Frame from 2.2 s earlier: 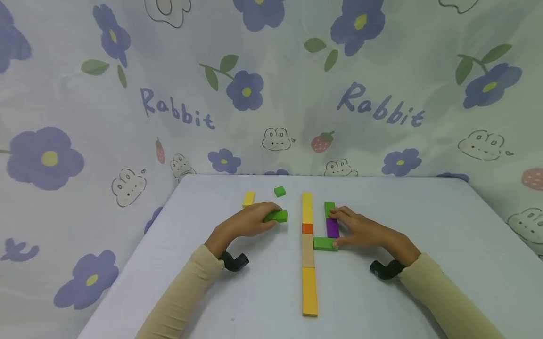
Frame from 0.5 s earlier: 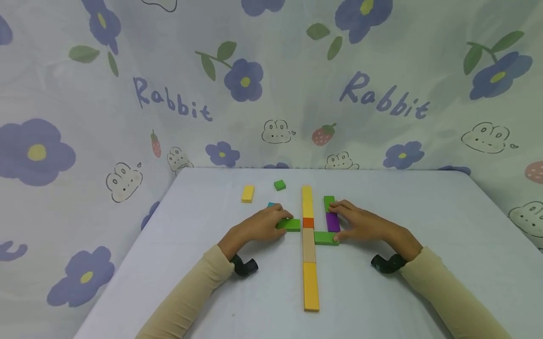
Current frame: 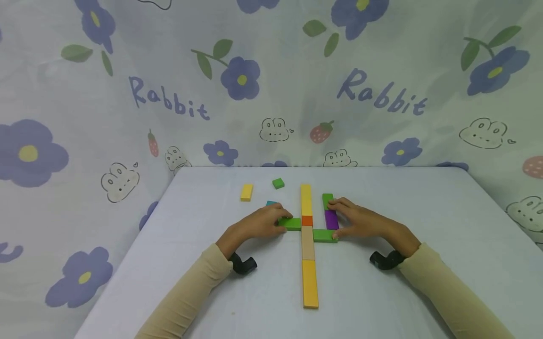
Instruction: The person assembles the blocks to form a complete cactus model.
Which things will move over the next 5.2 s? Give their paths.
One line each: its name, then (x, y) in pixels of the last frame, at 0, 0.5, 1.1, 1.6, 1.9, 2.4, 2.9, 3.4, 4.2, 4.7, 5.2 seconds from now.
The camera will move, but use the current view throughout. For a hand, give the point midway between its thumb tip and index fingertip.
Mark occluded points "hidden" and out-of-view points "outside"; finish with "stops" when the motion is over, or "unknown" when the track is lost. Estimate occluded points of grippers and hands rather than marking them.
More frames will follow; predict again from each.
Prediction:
short yellow block: (246, 192) (246, 192) (246, 192) (246, 192) (246, 192) (246, 192) (246, 192) (247, 193) (258, 185) (282, 199) (277, 201)
left hand: (284, 227) (284, 227) (285, 226) (285, 226) (285, 226) (279, 211) (245, 192) (243, 192) (256, 187) (283, 201) (277, 204)

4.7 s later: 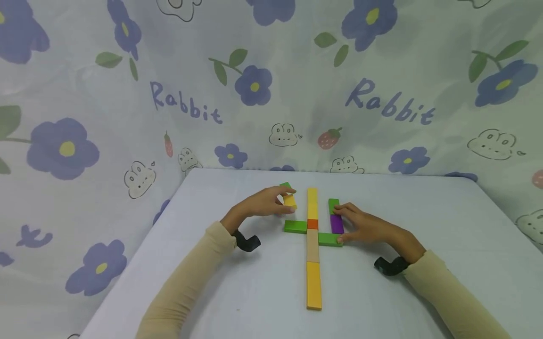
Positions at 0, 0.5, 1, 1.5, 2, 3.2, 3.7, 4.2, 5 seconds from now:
short yellow block: (289, 201) (285, 203) (285, 208) (284, 210) stops
left hand: (290, 203) (284, 206) (284, 210) (283, 213) (282, 215) (282, 217) (275, 205) (258, 191) (263, 200)

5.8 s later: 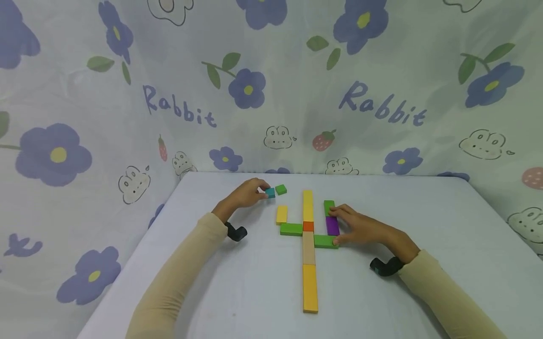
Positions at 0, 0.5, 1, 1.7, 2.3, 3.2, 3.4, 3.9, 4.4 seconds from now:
small teal square block: (270, 193) (277, 193) (282, 198) (283, 201) stops
left hand: (263, 194) (270, 194) (275, 199) (277, 203) (280, 204) (280, 201) (277, 195) (278, 190) (278, 185)

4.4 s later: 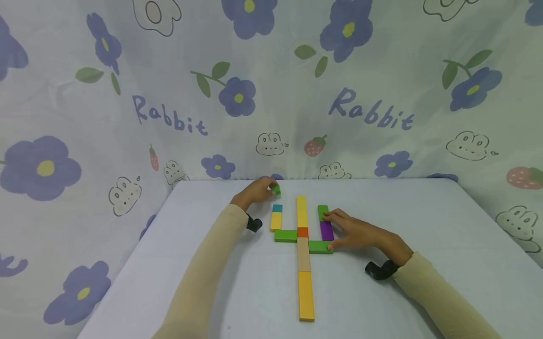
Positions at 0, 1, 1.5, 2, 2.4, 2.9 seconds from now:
small green square block: (276, 189) (302, 189) (302, 193) stops
left hand: (271, 191) (298, 192) (299, 194) (299, 195) (296, 194) (294, 194)

